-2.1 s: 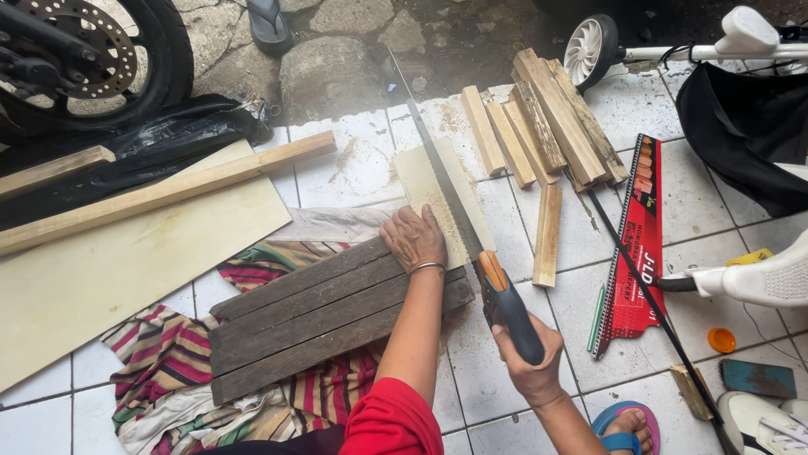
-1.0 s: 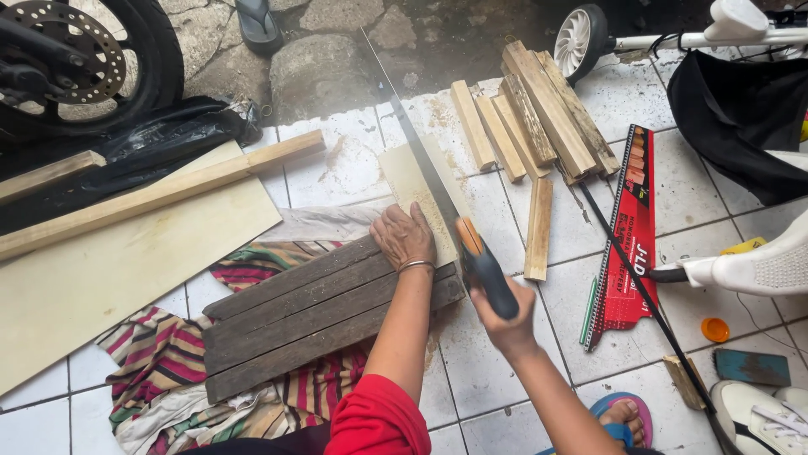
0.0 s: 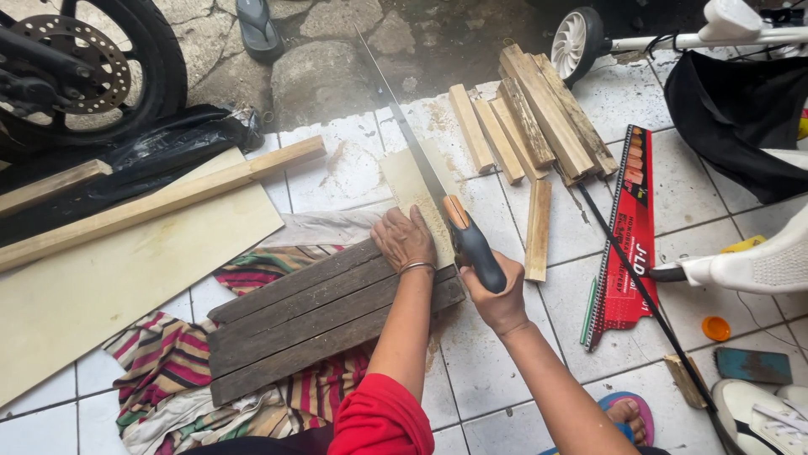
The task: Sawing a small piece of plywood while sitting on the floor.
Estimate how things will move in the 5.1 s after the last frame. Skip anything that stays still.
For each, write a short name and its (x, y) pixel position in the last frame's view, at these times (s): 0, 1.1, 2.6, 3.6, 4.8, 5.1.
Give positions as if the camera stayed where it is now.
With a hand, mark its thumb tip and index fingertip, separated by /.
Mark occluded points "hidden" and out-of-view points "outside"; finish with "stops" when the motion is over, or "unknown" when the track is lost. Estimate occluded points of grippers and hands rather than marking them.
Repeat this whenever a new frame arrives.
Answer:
hand saw with orange and black handle: (437, 187) (459, 214) (461, 226) (448, 200) (469, 237) (436, 193)
small plywood piece: (424, 205) (435, 203) (429, 206) (433, 209) (441, 207) (423, 205)
right hand: (466, 267)/(468, 265) (495, 313)/(494, 311) (497, 320)/(495, 320) (479, 288)/(482, 286) (505, 333)/(503, 325) (475, 278)/(480, 278)

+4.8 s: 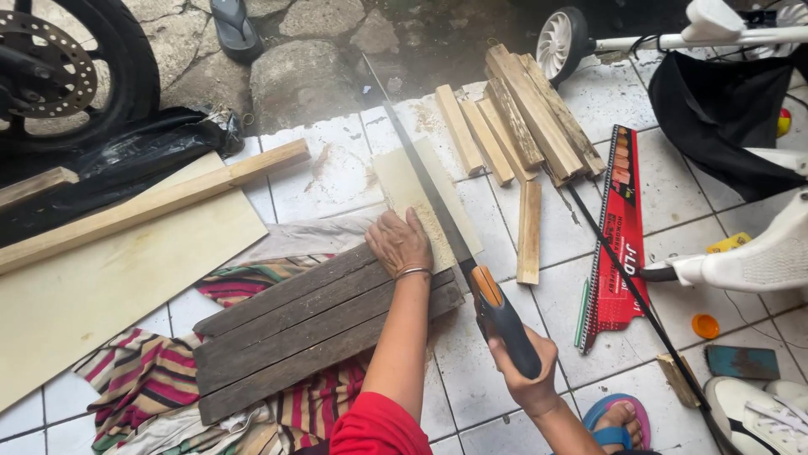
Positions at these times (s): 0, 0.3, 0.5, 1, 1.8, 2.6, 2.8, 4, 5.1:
hand saw with orange and black handle: (454, 238) (421, 194) (446, 223) (442, 207) (454, 209) (452, 227) (451, 228) (452, 245) (444, 230)
small plywood piece: (427, 207) (409, 206) (420, 203) (418, 216) (423, 218) (416, 217) (417, 216) (425, 213) (425, 214)
left hand: (408, 207)/(394, 218) (402, 206)/(389, 219) (406, 208)/(393, 219) (417, 218)/(399, 221) (411, 222)/(397, 218) (409, 217)/(383, 196) (412, 216)/(382, 195) (412, 215)/(375, 202) (412, 217)/(376, 203)
right hand: (493, 331)/(490, 324) (462, 278)/(467, 278) (483, 315)/(480, 306) (477, 279)/(487, 288) (497, 279)/(500, 287) (490, 311)/(498, 323) (487, 313)/(497, 324) (489, 333)/(487, 323) (481, 318)/(481, 311)

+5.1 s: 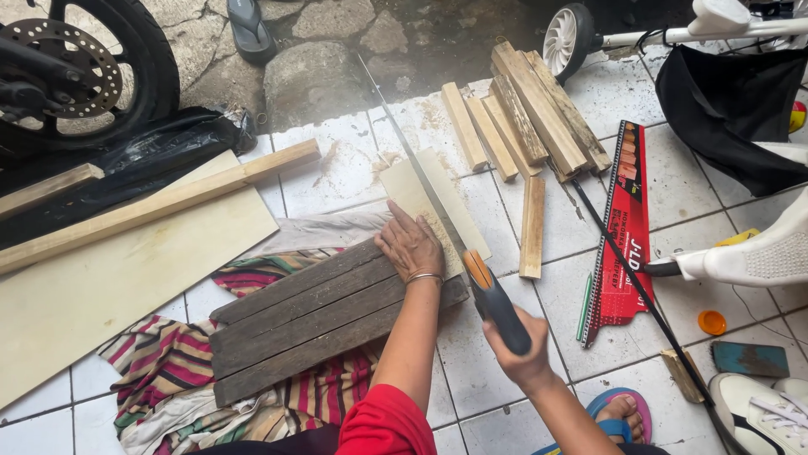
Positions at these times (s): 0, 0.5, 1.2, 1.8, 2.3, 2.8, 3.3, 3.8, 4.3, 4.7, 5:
hand saw with orange and black handle: (452, 231) (449, 223) (449, 223) (459, 246) (453, 223) (456, 230) (440, 196) (436, 189) (432, 179) (431, 186) (461, 224)
right hand: (487, 319)/(488, 312) (483, 313)/(484, 313) (484, 317)/(486, 314) (496, 341)/(497, 333) (488, 314)/(489, 309) (490, 320)/(491, 313) (471, 282)/(473, 278) (466, 275)/(472, 273) (461, 257)/(465, 254) (464, 266)/(467, 262) (503, 321)/(501, 315)

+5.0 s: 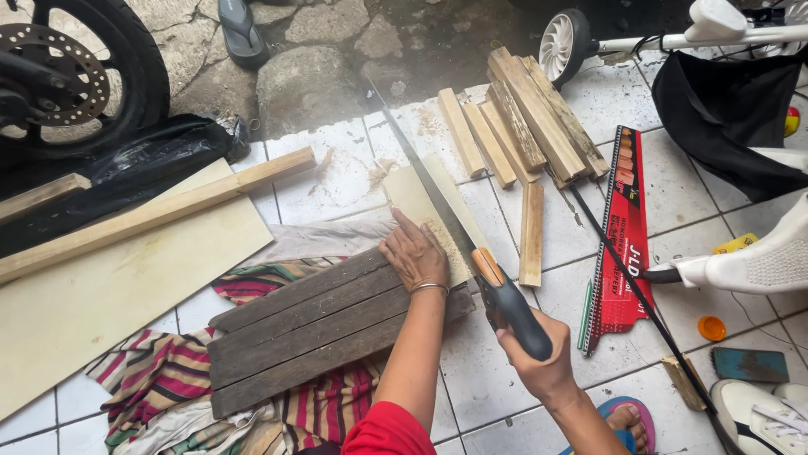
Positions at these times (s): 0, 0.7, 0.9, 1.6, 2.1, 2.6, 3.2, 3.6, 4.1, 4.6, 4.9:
hand saw with orange and black handle: (460, 234) (459, 231) (468, 235) (482, 261) (492, 326) (516, 370) (530, 316) (529, 328) (567, 332) (553, 291) (514, 276)
small plywood piece: (433, 219) (426, 220) (430, 220) (436, 230) (428, 236) (430, 247) (436, 228) (425, 226) (423, 220) (386, 226) (374, 198)
left hand: (426, 226)/(392, 211) (421, 225)/(388, 211) (425, 220)/(393, 213) (433, 232)/(395, 211) (421, 270)/(379, 253) (446, 293)/(389, 284) (445, 278)/(412, 270) (422, 272)/(400, 267) (410, 278)/(392, 262) (354, 255)/(347, 238) (357, 253)/(337, 239)
right hand: (502, 331)/(501, 325) (508, 317)/(513, 320) (511, 322)/(523, 330) (506, 347)/(518, 357) (510, 368)/(523, 381) (523, 390)/(534, 396) (558, 364)/(565, 370) (551, 346)/(560, 351) (584, 354)/(587, 360) (571, 313)/(571, 325) (521, 331)/(530, 333)

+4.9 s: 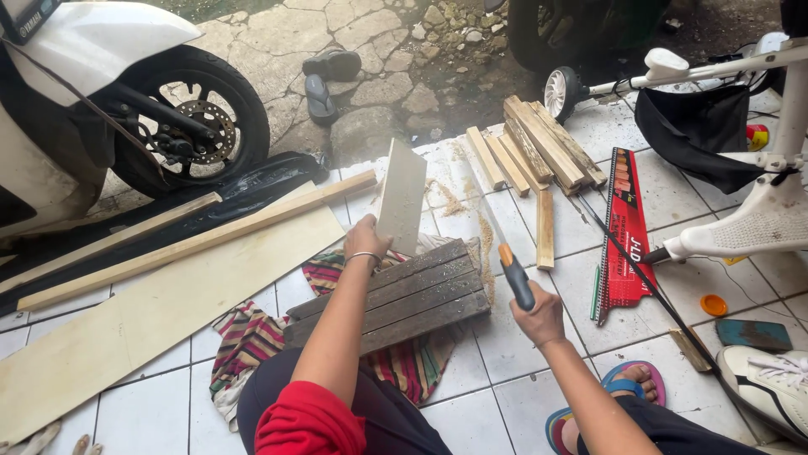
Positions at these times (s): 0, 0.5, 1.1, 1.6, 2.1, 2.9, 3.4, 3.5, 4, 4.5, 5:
hand saw with orange and black handle: (499, 236) (487, 251) (489, 262) stops
small plywood piece: (401, 197) (409, 196) (444, 198) (433, 213) (421, 215) (441, 227) (441, 243) (441, 247) (451, 235) (447, 238) (453, 231)
left hand: (390, 237)/(375, 228) (402, 240)/(394, 230) (430, 240)/(421, 221) (398, 180)/(420, 193) (387, 187)/(406, 197) (387, 243)/(378, 221) (391, 240)/(376, 200) (418, 256)/(384, 205) (438, 191)/(436, 205) (423, 173)/(438, 189) (426, 167)/(444, 184)
right hand: (518, 295)/(525, 296) (509, 340)/(503, 313) (475, 200)/(463, 202) (460, 190)/(456, 217) (430, 203)/(430, 192) (458, 248)/(448, 236) (460, 245)/(450, 241) (461, 249)/(452, 247) (467, 201)/(462, 199) (472, 184)/(461, 191) (476, 191)/(455, 199)

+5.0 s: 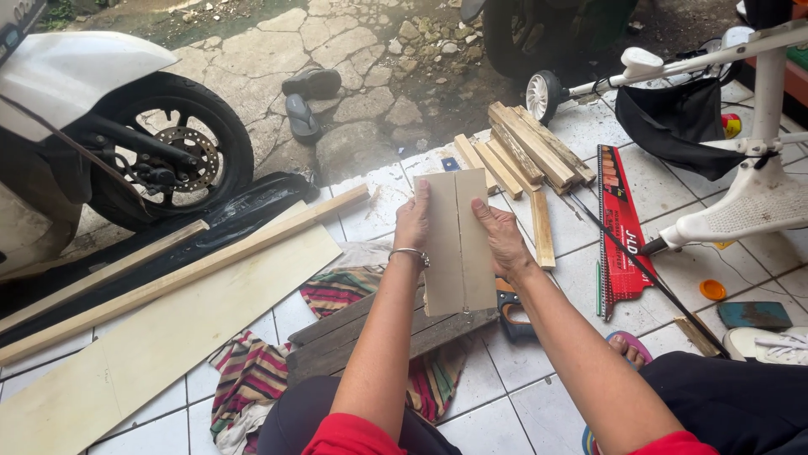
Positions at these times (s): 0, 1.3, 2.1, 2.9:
small plywood piece: (456, 241) (452, 224) (452, 207) (441, 179)
left hand: (424, 181)/(441, 195) (460, 193)/(441, 185) (438, 184)/(406, 182) (439, 180)/(425, 176)
right hand: (478, 200)/(457, 210) (459, 222)/(465, 207) (474, 195)/(467, 194) (464, 197)/(458, 168)

